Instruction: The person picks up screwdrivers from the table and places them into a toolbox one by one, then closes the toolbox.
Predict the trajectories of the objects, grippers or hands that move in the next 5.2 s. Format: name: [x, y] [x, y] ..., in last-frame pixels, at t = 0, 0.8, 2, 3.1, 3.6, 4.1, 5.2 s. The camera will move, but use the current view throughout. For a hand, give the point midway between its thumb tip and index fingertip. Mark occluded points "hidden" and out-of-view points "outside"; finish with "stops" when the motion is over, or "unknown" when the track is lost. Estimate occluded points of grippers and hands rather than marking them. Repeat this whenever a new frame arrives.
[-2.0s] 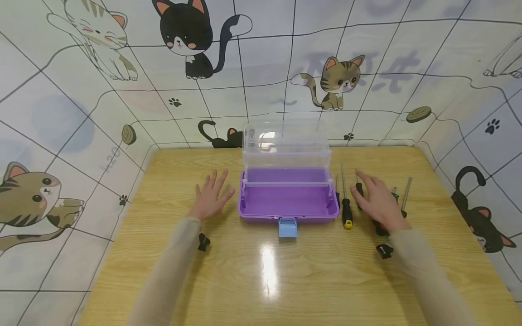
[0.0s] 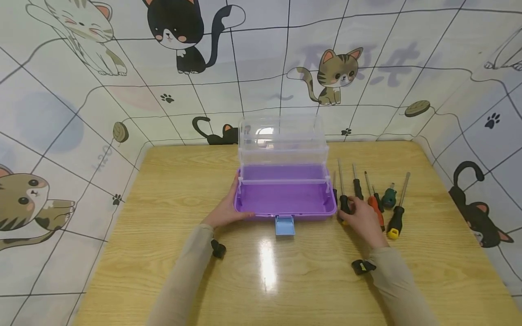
black and yellow screwdriver: [343, 195] [349, 191] [357, 178] [359, 172] [353, 173] [346, 175] [319, 190]
right hand: [347, 204] [355, 202] [367, 191] [371, 185] [368, 185] [362, 187] [339, 196]

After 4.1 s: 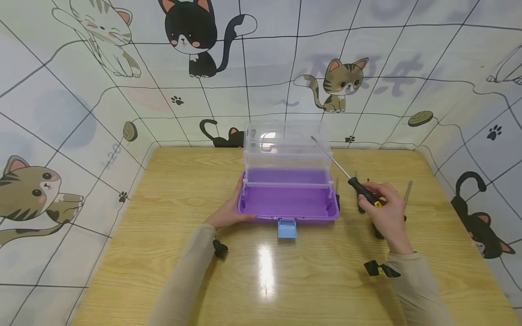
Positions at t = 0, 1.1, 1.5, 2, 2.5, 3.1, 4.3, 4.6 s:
black and yellow screwdriver: [350, 179] [323, 193] [317, 196] [307, 203] [300, 204] [292, 207] stops
right hand: [366, 191] [342, 200] [337, 202] [327, 206] [317, 206] [310, 210] [303, 208] [309, 205]

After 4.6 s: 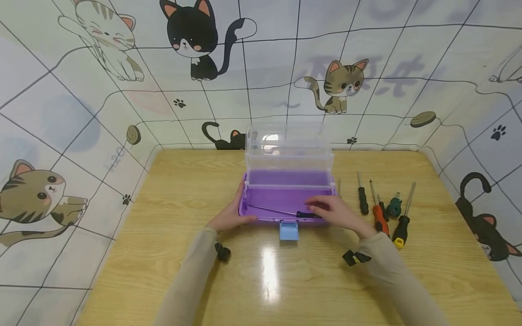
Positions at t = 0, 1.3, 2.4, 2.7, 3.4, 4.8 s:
right hand: [310, 206] [357, 199] [387, 209] [388, 208] [384, 211] [382, 208]

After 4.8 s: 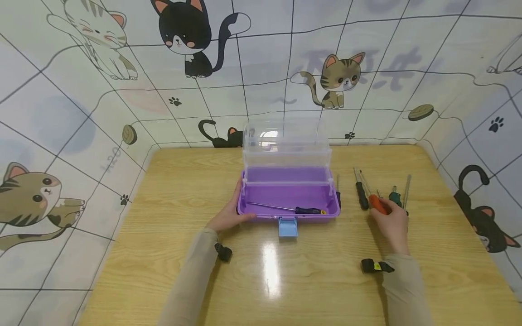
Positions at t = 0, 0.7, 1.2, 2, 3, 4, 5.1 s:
red and black screwdriver: [373, 198] [380, 191] [370, 191] [354, 190] [335, 188] [318, 192] [300, 199]
right hand: [380, 203] [386, 199] [377, 198] [365, 197] [347, 194] [331, 197] [313, 202]

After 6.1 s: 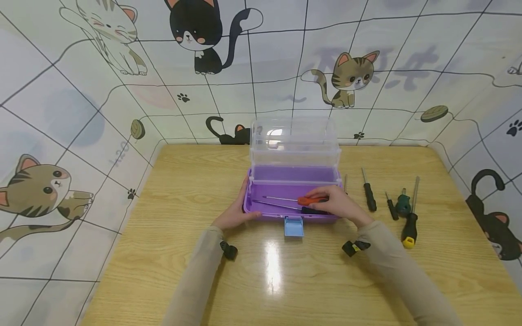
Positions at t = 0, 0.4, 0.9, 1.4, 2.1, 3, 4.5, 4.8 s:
red and black screwdriver: [299, 200] [295, 202] [294, 202] [291, 189] stops
right hand: [311, 203] [307, 204] [307, 203] [316, 200] [329, 199] [358, 200] [417, 215] [424, 217]

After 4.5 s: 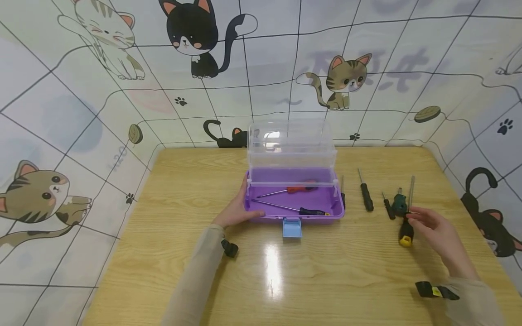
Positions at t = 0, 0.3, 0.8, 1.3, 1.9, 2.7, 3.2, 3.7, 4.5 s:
large black and yellow screwdriver: [409, 211] [409, 211] [409, 211] [409, 211] [408, 210] [421, 209] [426, 207] [422, 201] [415, 194]
right hand: [413, 214] [420, 215] [418, 220] [413, 222] [414, 225] [427, 220] [436, 218] [434, 212] [428, 205]

